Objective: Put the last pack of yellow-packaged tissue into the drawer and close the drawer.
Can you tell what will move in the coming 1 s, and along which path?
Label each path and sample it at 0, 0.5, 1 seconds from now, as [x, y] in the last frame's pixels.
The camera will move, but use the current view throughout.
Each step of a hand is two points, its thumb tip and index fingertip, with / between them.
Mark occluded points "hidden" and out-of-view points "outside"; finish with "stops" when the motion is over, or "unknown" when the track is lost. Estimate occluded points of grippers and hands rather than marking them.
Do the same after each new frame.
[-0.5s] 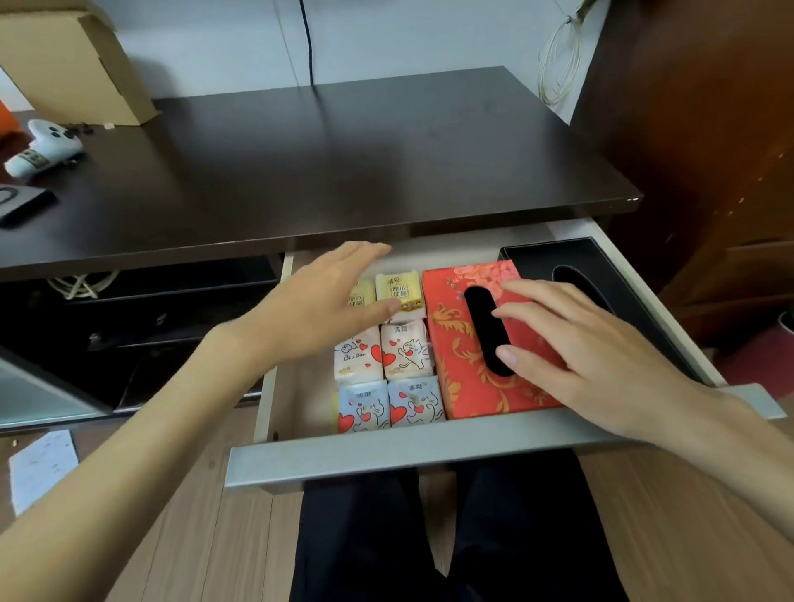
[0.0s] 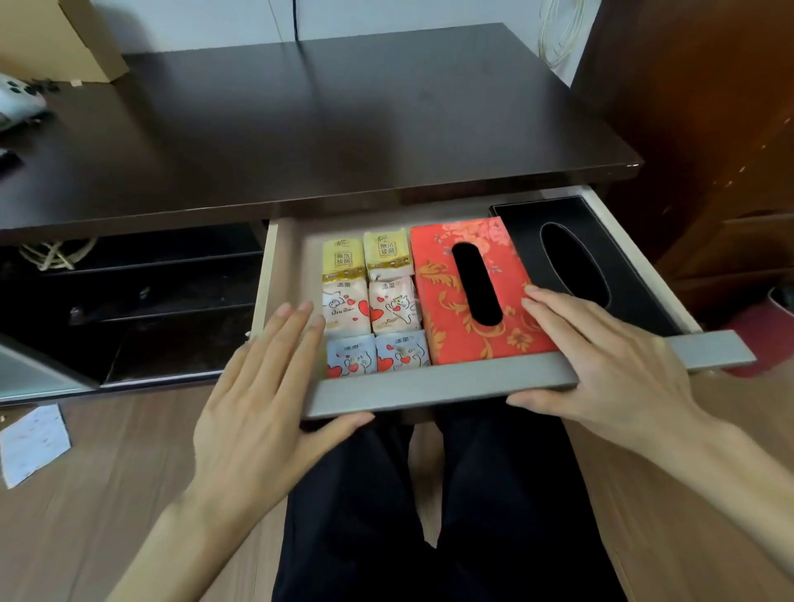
drawer with silver front edge: [490, 377] [453, 255] [445, 243]
left hand: [365, 410]/[312, 318] [343, 282]/[313, 233] [340, 333]/[306, 276]
right hand: [507, 390]/[530, 300] [479, 265]/[504, 222] [496, 276]/[573, 247]

